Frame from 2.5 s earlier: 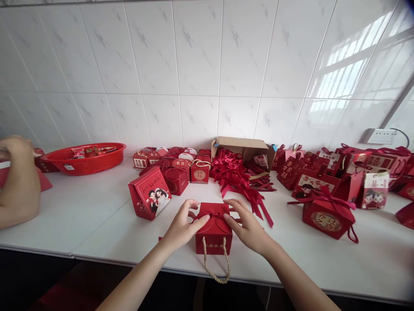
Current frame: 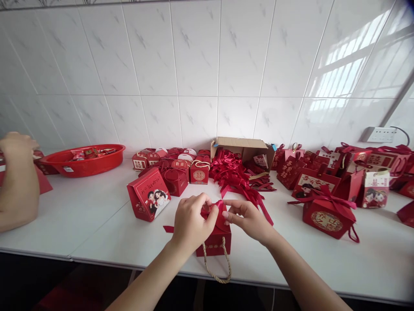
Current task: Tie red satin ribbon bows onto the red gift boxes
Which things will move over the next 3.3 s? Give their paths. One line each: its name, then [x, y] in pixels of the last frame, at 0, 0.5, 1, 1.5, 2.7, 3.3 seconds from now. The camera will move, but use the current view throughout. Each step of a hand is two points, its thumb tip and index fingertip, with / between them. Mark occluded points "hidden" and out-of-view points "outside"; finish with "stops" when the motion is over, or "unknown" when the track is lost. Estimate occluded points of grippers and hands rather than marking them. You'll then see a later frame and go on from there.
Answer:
red satin ribbon: [218, 207] [215, 206] [214, 209] [209, 210] [213, 206] [210, 209]
left hand: [213, 206]/[210, 210] [210, 206]/[206, 209] [205, 211]/[198, 208] [201, 211]/[189, 222] [211, 211]/[212, 208] [209, 211]/[210, 211]
right hand: [221, 213]/[217, 206] [216, 208]/[217, 213] [217, 205]/[218, 212] [214, 208]/[215, 212] [212, 207]/[214, 216] [211, 213]/[208, 210]

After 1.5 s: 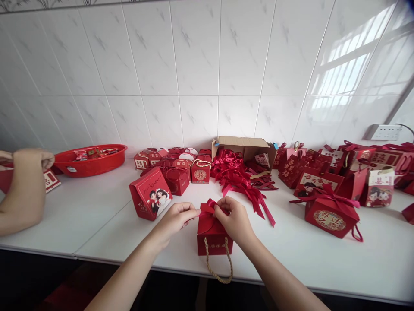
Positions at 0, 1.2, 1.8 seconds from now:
left hand: [202, 210]/[191, 221] [212, 210]/[213, 207] [210, 210]/[211, 210]

